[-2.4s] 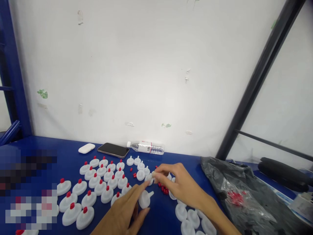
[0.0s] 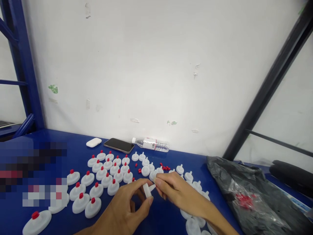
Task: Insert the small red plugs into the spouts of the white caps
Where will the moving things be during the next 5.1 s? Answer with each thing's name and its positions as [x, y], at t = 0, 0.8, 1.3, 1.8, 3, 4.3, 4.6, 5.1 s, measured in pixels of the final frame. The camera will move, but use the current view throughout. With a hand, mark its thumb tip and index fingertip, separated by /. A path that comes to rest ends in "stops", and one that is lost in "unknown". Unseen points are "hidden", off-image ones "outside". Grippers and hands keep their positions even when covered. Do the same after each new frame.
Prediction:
white spouted cap: [148, 191] [147, 193] [150, 198] hidden [135, 191] stops
white spouted cap: [153, 176] [153, 176] [153, 176] [155, 183] [152, 203] [146, 184] [147, 187] [146, 192]
small red plug: hidden hidden [152, 191] hidden [137, 186] stops
left hand: [153, 196]/[152, 186] [157, 202]/[155, 200] [149, 210]/[148, 223] unknown
right hand: [155, 180]/[163, 198] [152, 183]/[165, 197] [151, 180]/[164, 195] [157, 177]/[156, 180] [164, 181]/[165, 184] [152, 182]/[152, 184] [154, 181]/[158, 196] [154, 187]/[159, 204]

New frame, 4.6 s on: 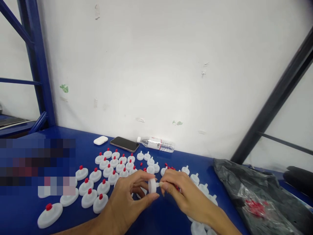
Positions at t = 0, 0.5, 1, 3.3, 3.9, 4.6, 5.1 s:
white spouted cap: [153, 186] [152, 192] [157, 199] [160, 200] [152, 188] [151, 185] hidden
white spouted cap: [165, 172] [165, 172] [165, 172] [162, 172] [163, 177] [160, 204] [158, 201]
small red plug: hidden hidden hidden [162, 196] [153, 184] [152, 182] [152, 182]
left hand: [158, 193]/[156, 181] [159, 197]/[155, 187] [167, 209]/[162, 195] unknown
right hand: [161, 181]/[164, 196] [160, 187]/[165, 204] [163, 185]/[171, 200] [168, 168]/[165, 171] [169, 169]/[167, 173] [171, 178]/[171, 181] [177, 187]/[176, 190]

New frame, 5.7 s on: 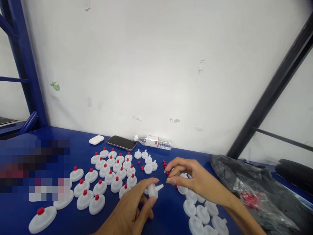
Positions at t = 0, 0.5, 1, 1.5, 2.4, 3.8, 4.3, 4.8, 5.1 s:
white spouted cap: [154, 191] [155, 194] [155, 194] [154, 196] [152, 193] [167, 188] [157, 197] stops
white spouted cap: [154, 166] [154, 166] [154, 166] [154, 166] [154, 166] [154, 166] [154, 166] [156, 169] [163, 178]
small red plug: [168, 174] hidden hidden hidden hidden hidden [158, 190] stops
left hand: [153, 197]/[157, 183] [156, 201]/[160, 183] [155, 202]/[162, 183] [157, 203]/[158, 184] [155, 199]/[158, 185] unknown
right hand: [167, 183]/[166, 176] [163, 198]/[163, 191] [161, 202]/[160, 193] [160, 193]/[163, 188] [158, 187]/[170, 208] [165, 177]/[183, 190] [160, 178]/[155, 162] [165, 175]/[154, 165] [165, 173]/[158, 168]

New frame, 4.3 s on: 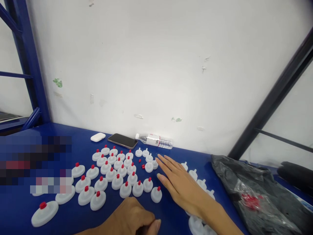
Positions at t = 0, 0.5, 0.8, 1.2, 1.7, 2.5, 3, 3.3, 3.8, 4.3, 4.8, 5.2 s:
white spouted cap: [155, 164] [157, 167] [163, 176] [158, 192] [157, 196] [159, 199] [159, 200] [159, 200] [154, 191] [154, 187] stops
right hand: [160, 177]/[156, 160] [165, 173]/[155, 164] [166, 172]/[159, 166] [164, 189]/[162, 177] [173, 174]/[174, 177] [174, 178]/[173, 182] [175, 176]/[174, 179] [176, 180]/[175, 184] [167, 179]/[165, 183] [163, 190]/[163, 191] [158, 189]/[160, 190] [159, 185]/[170, 200]

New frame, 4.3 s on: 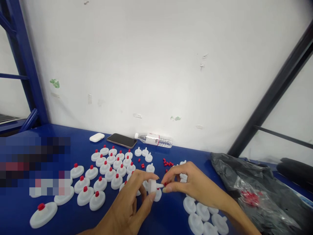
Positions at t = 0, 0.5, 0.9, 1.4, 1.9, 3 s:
left hand: [153, 190]/[154, 179] [153, 191]/[156, 178] [156, 190]/[155, 179] [154, 195]/[155, 179] [155, 193]/[158, 176] [159, 202]/[160, 199]
right hand: [162, 189]/[162, 190] [157, 188]/[159, 189] [158, 184]/[169, 199] [158, 182]/[169, 197] [159, 184]/[168, 197] [163, 192]/[161, 203]

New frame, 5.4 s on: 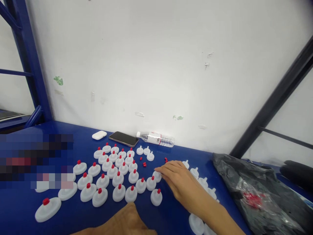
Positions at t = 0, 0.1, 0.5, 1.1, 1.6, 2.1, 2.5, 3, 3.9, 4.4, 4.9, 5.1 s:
white spouted cap: [157, 176] [159, 177] [156, 181] [154, 188] [155, 191] [154, 181] [153, 178] [154, 179] [158, 172] [160, 187] stops
small red plug: hidden hidden hidden hidden hidden [165, 174] [165, 173] hidden hidden [163, 181] stops
right hand: [166, 175]/[154, 172] [164, 175]/[155, 174] [163, 173]/[158, 172] [172, 171]/[169, 171] [172, 174]/[170, 178] [164, 169]/[164, 176] [164, 169]/[161, 173] [163, 172]/[166, 188] [168, 169]/[177, 187] [167, 167]/[175, 181] [169, 167]/[162, 162] [168, 168]/[159, 160]

